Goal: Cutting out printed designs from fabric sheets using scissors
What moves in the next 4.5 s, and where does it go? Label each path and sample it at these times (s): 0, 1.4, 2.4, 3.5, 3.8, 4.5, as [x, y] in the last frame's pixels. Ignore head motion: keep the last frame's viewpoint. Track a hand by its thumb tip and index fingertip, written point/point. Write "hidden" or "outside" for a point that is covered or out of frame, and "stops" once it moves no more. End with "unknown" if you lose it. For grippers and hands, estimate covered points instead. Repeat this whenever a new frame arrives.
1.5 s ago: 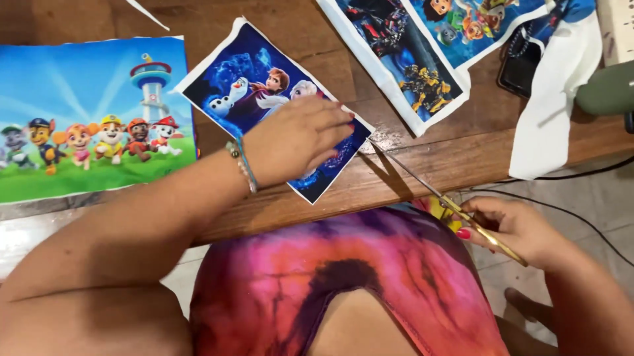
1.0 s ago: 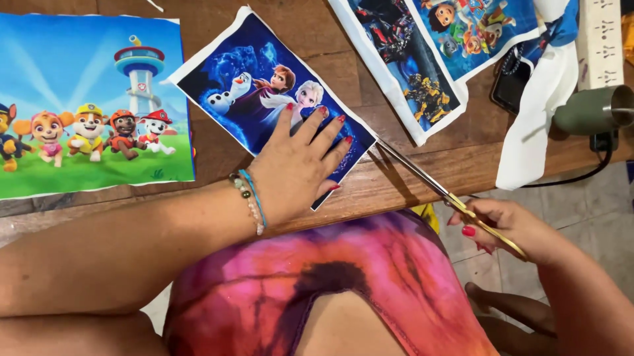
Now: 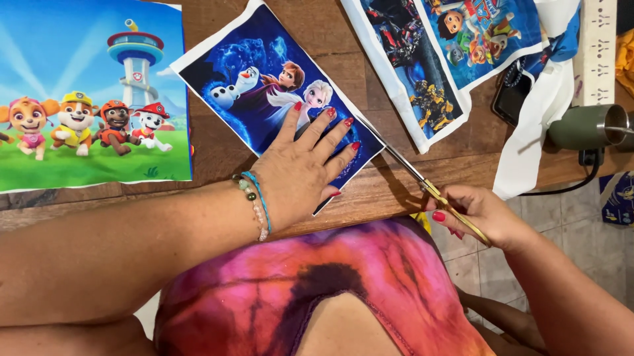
gold-handled scissors: [428, 186] [429, 185] [517, 272] [517, 255] [517, 251] [433, 219]
long dark knife: hidden hidden hidden outside outside [480, 175]
left hand: [342, 193]/[357, 150] [340, 193]/[356, 149] [424, 186]/[467, 132] outside outside/[624, 95] [384, 240]/[390, 237]
right hand: [435, 217]/[431, 212] [430, 212]/[431, 214] [508, 311]/[485, 277] unknown

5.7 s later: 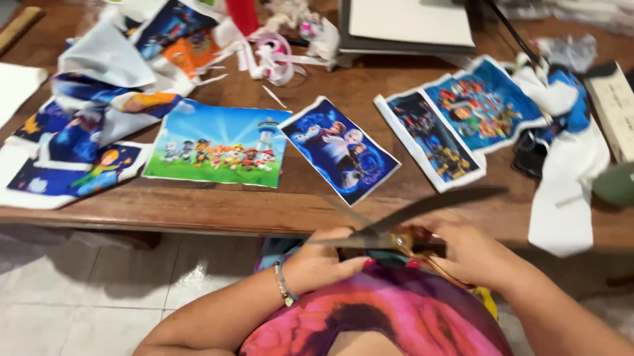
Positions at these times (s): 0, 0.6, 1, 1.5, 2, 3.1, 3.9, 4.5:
gold-handled scissors: [391, 241] [447, 215] [429, 215] [384, 227] [459, 212] [428, 224] [509, 202] [501, 214]
long dark knife: [408, 213] [361, 160] [361, 172] [390, 181] [312, 154] [334, 184] [245, 155] [266, 169]
left hand: [368, 260]/[363, 250] [337, 226]/[326, 221] [332, 239]/[325, 232] [346, 235]/[345, 233] [302, 225]/[291, 222] [308, 242]/[303, 236] [251, 228]/[241, 225] [260, 233]/[251, 231]
right hand: [420, 259]/[409, 232] [459, 238]/[461, 199] [461, 237]/[452, 212] [399, 252]/[397, 220] [466, 229]/[467, 206] [440, 240]/[444, 227] [497, 225]/[505, 220] [487, 237]/[492, 217]

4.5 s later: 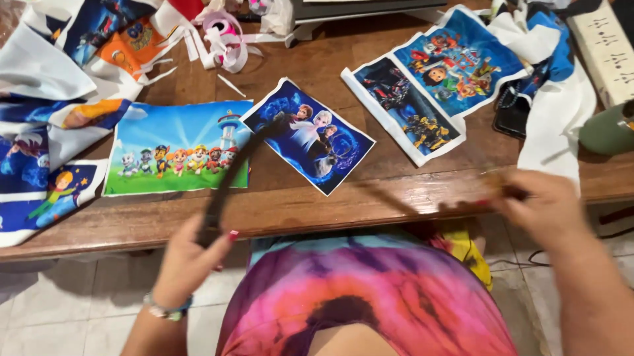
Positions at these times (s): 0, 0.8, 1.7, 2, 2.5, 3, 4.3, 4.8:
gold-handled scissors: [487, 182] [437, 201] [387, 211] [499, 165] [538, 130] [384, 186] [442, 179] [379, 194]
long dark knife: [234, 170] [272, 157] [337, 175] [251, 148] [267, 158] [328, 164] [281, 175] [320, 177]
left hand: [239, 238]/[229, 237] [266, 235]/[255, 231] [308, 239]/[297, 235] [254, 225]/[241, 229] [267, 222]/[252, 226] [312, 230]/[297, 230] [273, 245]/[257, 242] [299, 243]/[288, 240]
right hand: [475, 207]/[479, 186] [441, 231]/[436, 196] [410, 225]/[406, 206] [478, 192]/[488, 159] [509, 150]/[513, 138] [404, 203]/[395, 175] [445, 194]/[445, 174] [401, 212]/[389, 183]

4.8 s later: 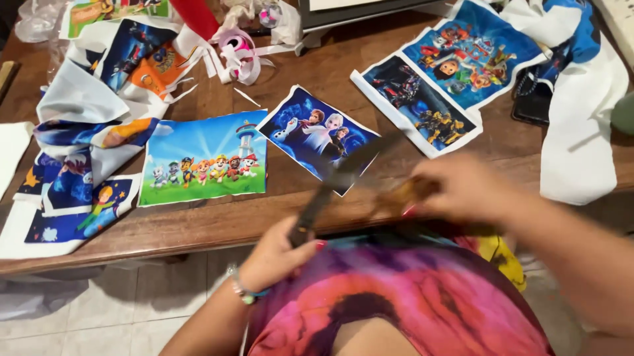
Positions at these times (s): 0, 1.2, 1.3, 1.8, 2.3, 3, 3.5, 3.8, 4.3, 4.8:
gold-handled scissors: [398, 194] [369, 220] [386, 209] [377, 216] [438, 189] [391, 210] [462, 179] [371, 207] [365, 211] [412, 195]
long dark knife: [337, 180] [379, 186] [357, 186] [363, 176] [278, 167] [321, 178] [261, 173] [343, 179] [341, 179] [289, 168]
left hand: [319, 246]/[309, 245] [344, 247]/[338, 241] [330, 249]/[324, 246] [328, 243]/[324, 236] [281, 238]/[267, 240] [306, 245]/[296, 241] [267, 243]/[252, 244] [319, 246]/[311, 247] [316, 245]/[312, 232] [280, 241]/[269, 234]
right hand: [422, 212]/[408, 183] [394, 240]/[385, 197] [415, 219]/[401, 187] [399, 243]/[388, 198] [456, 216]/[455, 173] [414, 240]/[402, 193] [465, 202]/[465, 168] [400, 220]/[390, 196] [383, 237]/[384, 199] [431, 226]/[420, 180]

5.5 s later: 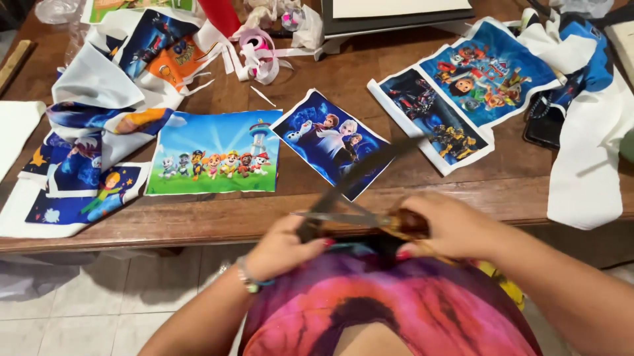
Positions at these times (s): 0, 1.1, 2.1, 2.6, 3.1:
gold-handled scissors: [384, 222] [454, 193] [460, 198] [386, 219] [535, 176]
long dark knife: [349, 181] [301, 156] [327, 176] [373, 177] [204, 93]
left hand: [323, 243]/[316, 235] [296, 230]/[283, 225] [309, 247]/[299, 240] [348, 248]/[336, 245] [210, 151]/[201, 146]
right hand: [405, 256]/[398, 214] [467, 223]/[468, 182] [475, 211]/[467, 196] [402, 248]/[401, 211] [516, 189]/[511, 190]

